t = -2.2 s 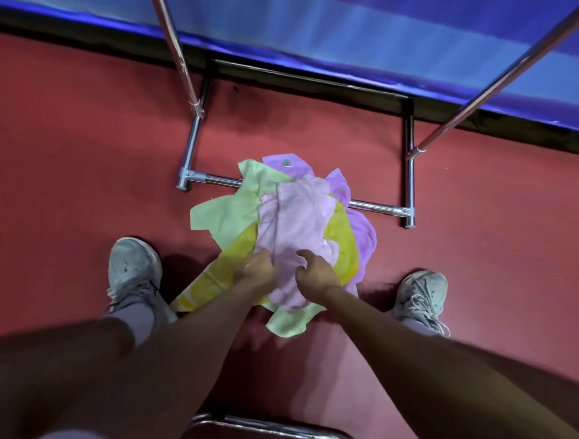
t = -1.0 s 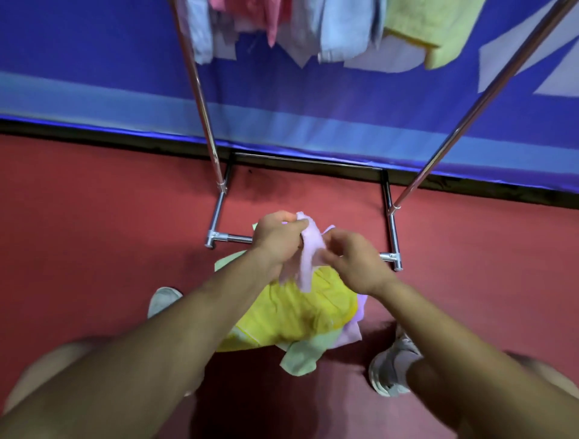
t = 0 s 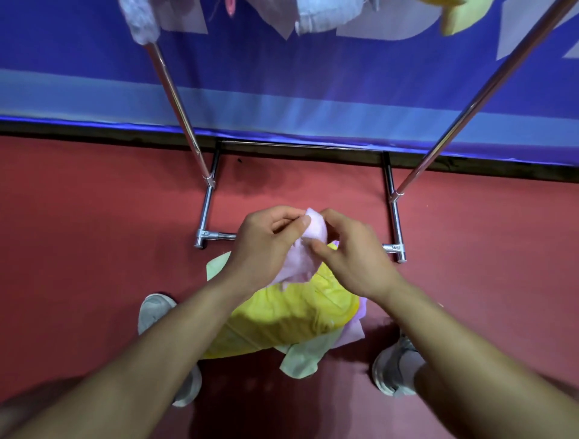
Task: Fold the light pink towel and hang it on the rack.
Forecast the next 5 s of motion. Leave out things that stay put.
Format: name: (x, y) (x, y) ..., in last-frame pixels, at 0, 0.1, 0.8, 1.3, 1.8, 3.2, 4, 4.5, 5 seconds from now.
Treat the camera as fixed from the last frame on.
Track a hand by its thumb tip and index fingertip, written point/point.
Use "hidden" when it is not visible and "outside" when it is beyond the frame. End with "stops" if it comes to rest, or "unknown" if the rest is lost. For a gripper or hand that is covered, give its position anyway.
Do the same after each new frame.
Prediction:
light pink towel: (303, 252) (301, 254) (302, 263) (314, 241) (301, 261) (332, 235) (291, 245) (288, 250) (292, 240)
left hand: (307, 220)/(311, 219) (296, 226)/(299, 211) (307, 208)/(306, 223) (305, 236)/(292, 236) (302, 232)/(298, 228) (280, 228)/(268, 239) (264, 210)/(279, 214) (251, 211)/(272, 215) (251, 210)/(241, 231)
right hand: (305, 241)/(308, 231) (313, 223)/(318, 227) (311, 251)/(298, 210) (339, 202)/(347, 216) (308, 241)/(307, 230) (387, 186)/(385, 180) (305, 234)/(310, 238) (300, 240)/(303, 239) (318, 219)/(322, 218)

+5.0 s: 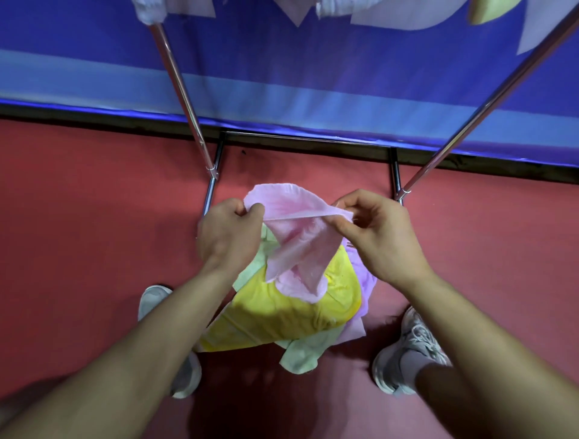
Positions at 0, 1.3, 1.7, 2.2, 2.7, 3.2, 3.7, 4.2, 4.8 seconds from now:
light pink towel: (299, 237) (319, 248) (366, 258) (525, 245) hidden hidden hidden hidden hidden
left hand: (258, 205)/(247, 227) (276, 214)/(281, 195) (308, 220)/(307, 212) unknown
right hand: (327, 217)/(331, 216) (386, 197)/(388, 204) (486, 130)/(476, 126) unknown

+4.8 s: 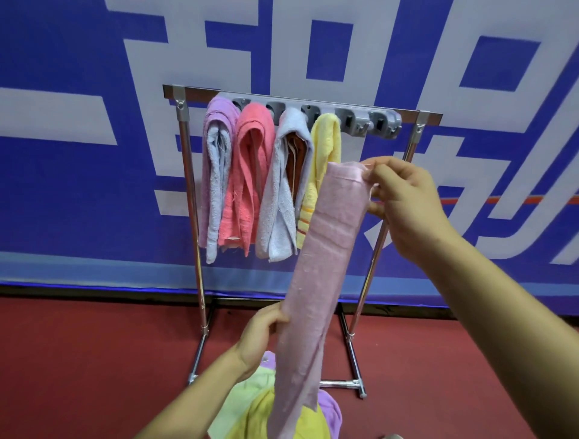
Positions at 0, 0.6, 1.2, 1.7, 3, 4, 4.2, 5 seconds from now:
light pink towel: (315, 290) (292, 297) (297, 327) (303, 314) (335, 161) (320, 195) (328, 194) (325, 199)
left hand: (290, 318)/(306, 314) (300, 258)/(299, 265) (310, 257)/(318, 256) (302, 267)/(292, 291) (326, 82)/(326, 95) (335, 115)/(349, 130) (330, 103)/(356, 124) (329, 113)/(344, 125)
right hand: (366, 174)/(355, 175) (390, 235)/(384, 235) (299, 242)/(312, 263) (327, 233)/(332, 243) (367, 93)/(365, 106) (344, 122)/(337, 115) (346, 120)/(339, 109) (337, 125)/(342, 116)

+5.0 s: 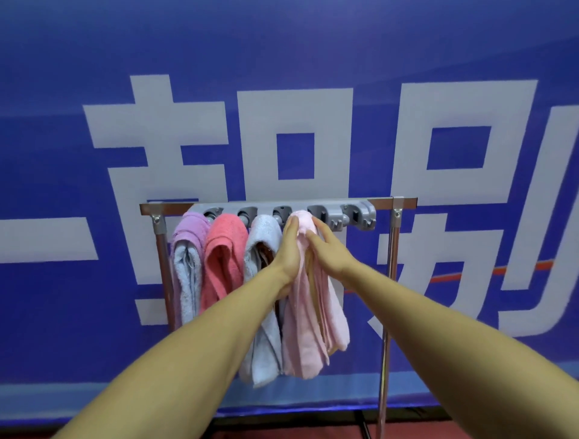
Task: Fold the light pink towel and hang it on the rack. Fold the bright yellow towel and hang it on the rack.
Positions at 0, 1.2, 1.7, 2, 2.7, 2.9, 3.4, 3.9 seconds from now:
light pink towel: (308, 303) (307, 302) (310, 303) (310, 294) (299, 346) stops
left hand: (296, 219)/(315, 226) (302, 214)/(312, 218) (294, 218)/(307, 220) (301, 235)/(301, 229) (242, 411)/(256, 400) outside outside outside
right hand: (306, 229)/(313, 216) (308, 228)/(310, 213) (307, 224)/(309, 211) (317, 242)/(317, 225) (268, 414)/(269, 391) outside outside outside

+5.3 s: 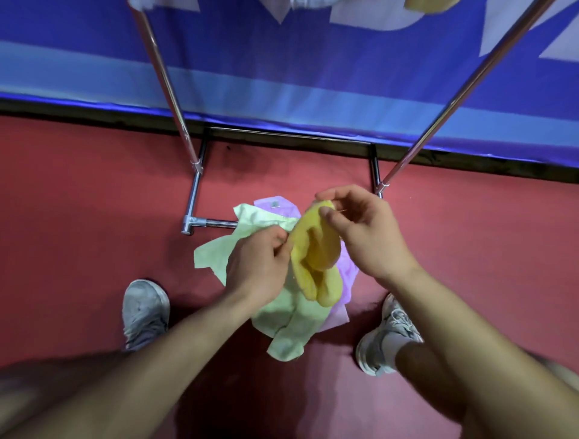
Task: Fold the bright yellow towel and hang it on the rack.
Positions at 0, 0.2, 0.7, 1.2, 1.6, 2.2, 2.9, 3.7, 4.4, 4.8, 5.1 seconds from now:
bright yellow patterned towel: (317, 253) (300, 245) (287, 226) (315, 223) (298, 222) (306, 217) (315, 209) (297, 206) (306, 212) (294, 198) (321, 213)
left hand: (290, 241)/(288, 247) (290, 209)/(285, 214) (280, 177)/(286, 177) (307, 220)/(299, 215) (285, 181)/(285, 188) (295, 214)/(298, 182) (286, 198)/(273, 177) (234, 154)/(247, 160) (262, 160)/(267, 181) (229, 142)/(248, 155) (315, 207)/(331, 189)
right hand: (322, 212)/(318, 200) (307, 225)/(307, 194) (290, 220)/(298, 205) (323, 185)/(332, 174) (308, 223)/(306, 200) (315, 198)/(329, 193) (362, 177)/(354, 177) (344, 212)/(358, 210) (341, 189)/(345, 193) (332, 182)/(343, 187) (321, 184)/(314, 185)

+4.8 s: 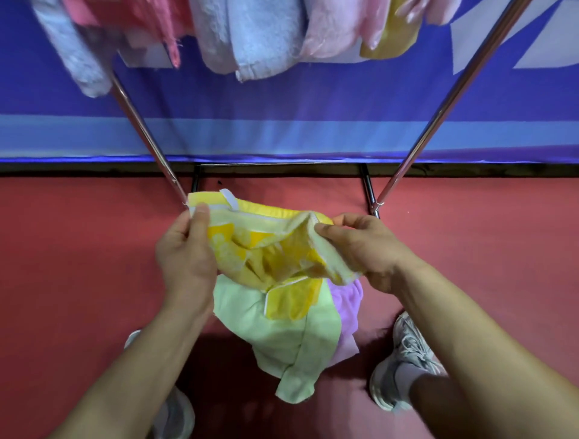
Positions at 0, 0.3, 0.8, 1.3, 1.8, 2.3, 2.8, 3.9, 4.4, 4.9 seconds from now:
bright yellow patterned towel: (276, 249) (304, 264) (294, 259) (291, 270) (287, 266) (285, 260) (311, 279) hidden hidden hidden
left hand: (202, 204)/(222, 213) (296, 260)/(311, 240) (280, 255)/(295, 250) (266, 250)/(269, 241) (268, 231)/(250, 239) (257, 218)/(251, 220) (245, 118)/(243, 129) unknown
right hand: (314, 227)/(325, 232) (302, 232)/(294, 234) (302, 244)/(293, 239) (306, 253)/(300, 250) (309, 238)/(317, 243) (309, 217)/(318, 231) (354, 180)/(362, 183) unknown

